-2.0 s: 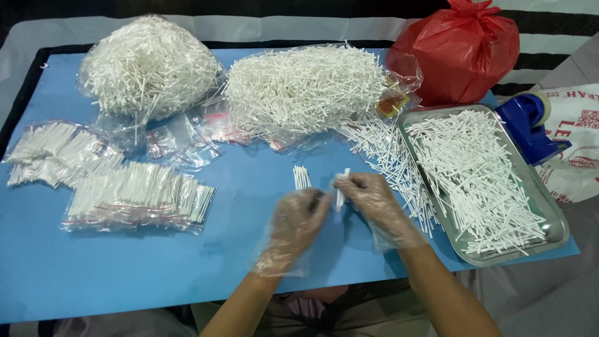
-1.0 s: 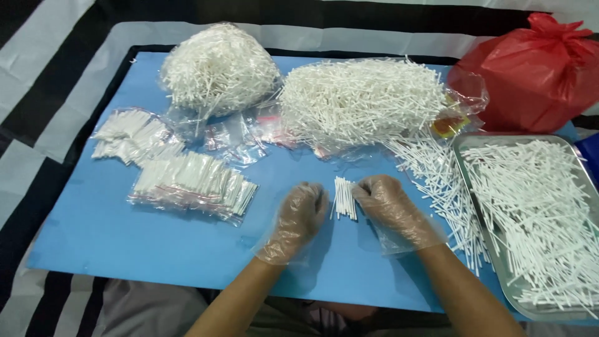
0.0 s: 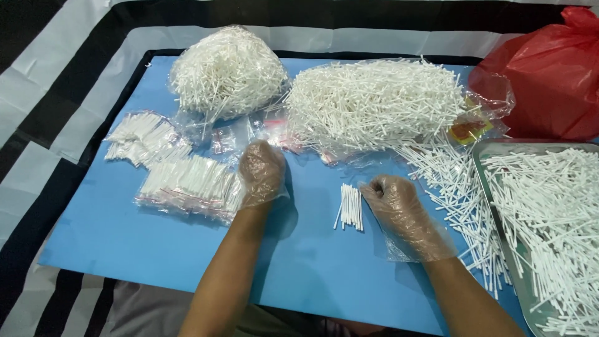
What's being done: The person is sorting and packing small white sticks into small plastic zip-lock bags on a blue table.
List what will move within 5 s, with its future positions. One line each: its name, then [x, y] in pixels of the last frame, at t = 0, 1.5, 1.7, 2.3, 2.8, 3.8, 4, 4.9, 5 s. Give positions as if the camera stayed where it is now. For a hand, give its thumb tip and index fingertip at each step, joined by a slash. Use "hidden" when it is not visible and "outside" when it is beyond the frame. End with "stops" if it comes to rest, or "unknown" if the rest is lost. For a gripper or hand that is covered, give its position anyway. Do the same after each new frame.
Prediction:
small clear zip-lock bag: [257, 140] [345, 187] [342, 186] [340, 189] [343, 191] [331, 179] [329, 177] stops
left hand: [276, 147]/[266, 157] [355, 207]/[362, 161] [356, 210]/[358, 158] [361, 212]/[353, 163] [353, 207]/[354, 169] [348, 190]/[336, 166] [344, 185]/[331, 159] [337, 187]/[328, 158] [337, 187]/[328, 160]
right hand: [359, 183]/[374, 197] [359, 183]/[362, 191] [356, 184]/[359, 194] [355, 182]/[357, 194] [356, 188]/[360, 189] [364, 176]/[362, 175] [343, 192]/[367, 194] [362, 200]/[358, 199] [366, 200]/[357, 196]

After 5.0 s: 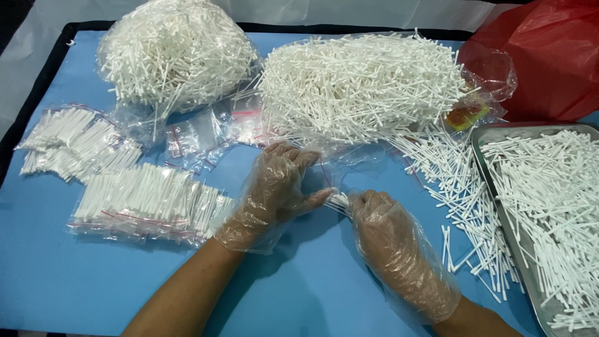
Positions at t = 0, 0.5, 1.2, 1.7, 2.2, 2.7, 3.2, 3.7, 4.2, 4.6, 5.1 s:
small bunch of white cotton swabs: [342, 203] [344, 201] [351, 199] [354, 205] [354, 200] [347, 197] [344, 204] [346, 204] [346, 205] [334, 196] [332, 198]
small clear zip-lock bag: [317, 180] [318, 181] [326, 190] [344, 203] [343, 201] [337, 198] [327, 187] [338, 192] [337, 196] [321, 186] [319, 190]
left hand: [332, 191]/[319, 158] [328, 195]/[324, 152] [329, 208]/[332, 167] [345, 223]/[350, 181] [352, 217]/[353, 175] [355, 199]/[335, 151] [332, 185]/[331, 154] [331, 186]/[345, 157] [341, 211]/[340, 158] [339, 195]/[321, 151] [330, 202]/[328, 174]
right hand: [365, 202]/[354, 198] [361, 199]/[358, 200] [357, 187]/[364, 209] [361, 199]/[356, 185] [363, 192]/[359, 164] [348, 205]/[366, 153] [355, 194]/[354, 170] [352, 188]/[356, 182] [350, 188]/[349, 192] [351, 212]/[355, 206] [361, 200]/[362, 204]

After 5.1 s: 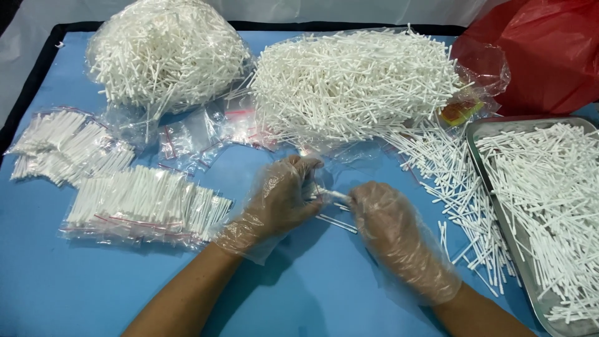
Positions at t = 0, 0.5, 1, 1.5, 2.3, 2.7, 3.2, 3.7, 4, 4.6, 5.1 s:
small bunch of white cotton swabs: [328, 196] [330, 198] [342, 208] [315, 184] [318, 184] [321, 190] [335, 203] [345, 209] [349, 216] [316, 185] [324, 189]
small clear zip-lock bag: [314, 188] [320, 194] [338, 208] [312, 184] [315, 184] [318, 190] [334, 203] [342, 209] [346, 216] [314, 185] [322, 189]
left hand: [325, 200]/[323, 172] [338, 195]/[324, 162] [344, 222]/[335, 191] [325, 189]/[318, 155] [335, 191]/[318, 156] [329, 199]/[321, 168] [332, 214]/[339, 178] [349, 224]/[341, 194] [355, 233]/[349, 213] [323, 183]/[313, 162] [332, 198]/[327, 166]
right hand: [356, 198]/[357, 201] [354, 190]/[357, 209] [353, 188]/[343, 170] [325, 216]/[345, 186] [357, 211]/[355, 218] [365, 192]/[365, 197] [351, 192]/[354, 192] [361, 198]/[350, 184] [359, 190]/[358, 166] [345, 213]/[350, 204] [366, 182]/[367, 182]

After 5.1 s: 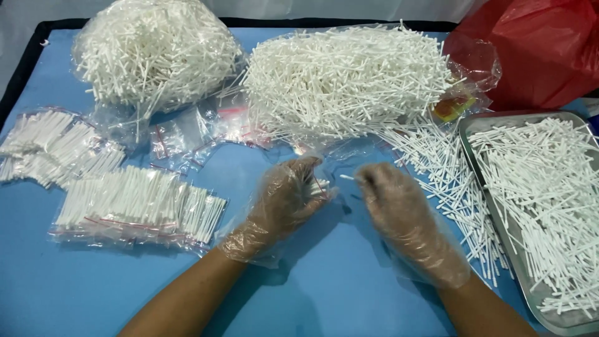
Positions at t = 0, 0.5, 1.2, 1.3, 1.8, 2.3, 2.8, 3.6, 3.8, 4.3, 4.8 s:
small bunch of white cotton swabs: [317, 187] [330, 204] [319, 197] [314, 191] [323, 180] [327, 192] [325, 210] [321, 208] [322, 207] [325, 192] [322, 208]
small clear zip-lock bag: [315, 187] [328, 204] [318, 198] [314, 191] [324, 182] [328, 192] [326, 208] [322, 206] [323, 205] [327, 192] [324, 206]
left hand: [325, 196]/[320, 164] [344, 211]/[340, 180] [341, 197]/[342, 181] [326, 195]/[339, 172] [348, 200]/[350, 188] [341, 202]/[337, 211] [350, 206]/[333, 224] [344, 200]/[324, 222] [347, 201]/[328, 224] [349, 200]/[333, 217] [352, 203]/[329, 221]
right hand: [359, 180]/[360, 180] [343, 186]/[338, 182] [344, 192]/[343, 143] [342, 191]/[343, 147] [343, 192]/[347, 159] [344, 190]/[345, 182] [327, 205]/[321, 179] [337, 202]/[333, 198] [338, 201]/[337, 199] [343, 191]/[346, 188] [335, 199]/[328, 183]

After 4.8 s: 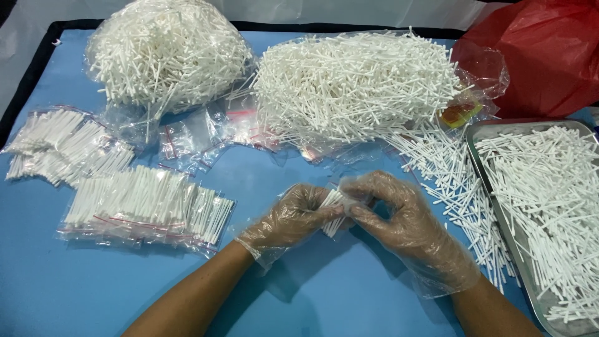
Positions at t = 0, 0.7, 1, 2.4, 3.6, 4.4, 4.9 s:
small bunch of white cotton swabs: [333, 211] [335, 201] [338, 203] [334, 188] [201, 215] [125, 187] [155, 182]
small clear zip-lock bag: [335, 209] [337, 199] [339, 200] [334, 187] [200, 215] [126, 190] [155, 185]
left hand: [364, 207]/[340, 224] [345, 192]/[350, 198] [354, 193]/[352, 201] [331, 188]/[326, 189] [150, 261]/[134, 212] [97, 209]/[65, 231] [178, 221]/[143, 209]
right hand: [347, 202]/[340, 187] [351, 202]/[357, 177] [355, 189]/[355, 188] [349, 192]/[350, 193] [175, 235]/[184, 214] [79, 153]/[97, 148] [239, 177]/[239, 172]

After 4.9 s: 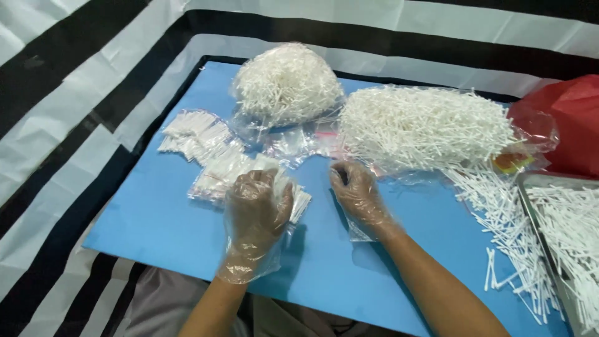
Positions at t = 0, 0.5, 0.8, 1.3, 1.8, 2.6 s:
loose pile of white cotton swabs: [501, 225] [501, 225] [501, 225] [503, 221] [509, 204] [528, 221]
left hand: [291, 190]/[269, 178] [357, 225]/[344, 217] [401, 248]/[390, 234] [506, 257]/[518, 222] [539, 251]/[543, 221] [486, 244]/[488, 232]
right hand: [330, 172]/[329, 170] [358, 191]/[358, 189] [423, 222]/[429, 216] [500, 295]/[569, 288] [508, 273]/[570, 259] [511, 278]/[545, 270]

